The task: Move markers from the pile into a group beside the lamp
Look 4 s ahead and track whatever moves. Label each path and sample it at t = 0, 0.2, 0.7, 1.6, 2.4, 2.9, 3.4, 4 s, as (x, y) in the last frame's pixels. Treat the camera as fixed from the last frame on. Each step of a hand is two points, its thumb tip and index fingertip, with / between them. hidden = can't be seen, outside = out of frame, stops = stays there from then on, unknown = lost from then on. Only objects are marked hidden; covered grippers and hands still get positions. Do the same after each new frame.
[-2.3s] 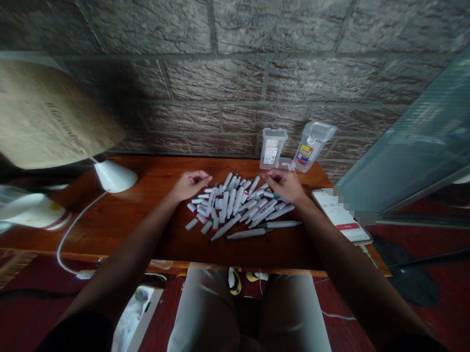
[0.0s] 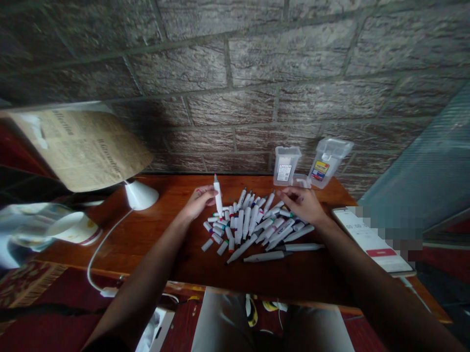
white marker: (218, 196) (220, 194) (221, 194) (204, 193) (186, 194) (163, 199) (157, 202) (156, 202)
left hand: (219, 192)/(217, 196) (222, 192)/(219, 196) (223, 194)/(222, 195) (210, 191)/(206, 191) (184, 193)/(186, 194) (198, 194)/(191, 191) (191, 189)/(177, 190) (190, 189)/(174, 190)

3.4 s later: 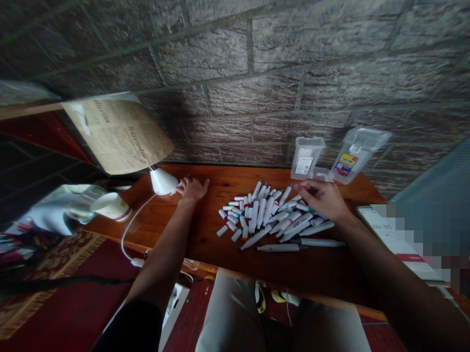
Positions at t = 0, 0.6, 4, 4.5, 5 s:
white marker: (177, 189) (176, 189) (185, 188) (185, 184) (186, 180)
left hand: (208, 179)/(195, 179) (206, 179)/(191, 179) (181, 169)/(160, 170) (193, 187)/(183, 185) (191, 183)/(183, 183)

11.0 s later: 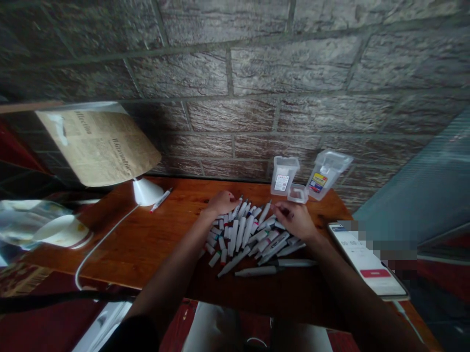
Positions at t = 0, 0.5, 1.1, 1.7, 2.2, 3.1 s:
left hand: (243, 200)/(235, 209) (230, 197)/(223, 206) (202, 257)/(187, 261) (209, 210)/(204, 216) (224, 206)/(223, 204) (201, 258)/(200, 218)

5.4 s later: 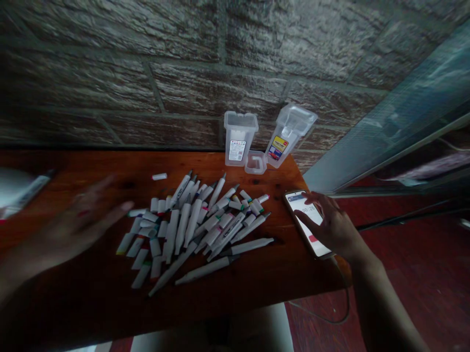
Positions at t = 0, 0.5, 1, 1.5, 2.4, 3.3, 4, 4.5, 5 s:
white marker: (179, 191) (179, 191) (179, 191) (179, 191) (185, 191) (152, 176) (107, 192) stops
right hand: (299, 211)/(304, 200) (250, 190)/(256, 179) (226, 180)/(226, 180) (224, 180)/(222, 182) stops

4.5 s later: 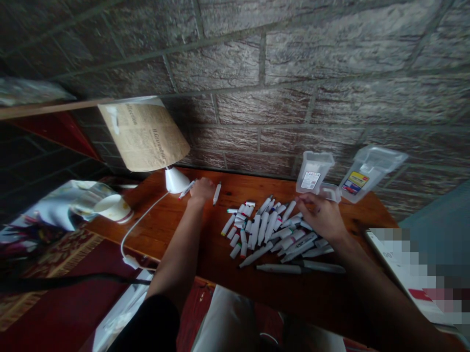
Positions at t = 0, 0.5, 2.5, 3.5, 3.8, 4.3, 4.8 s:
white marker: (217, 193) (216, 195) (193, 190) stops

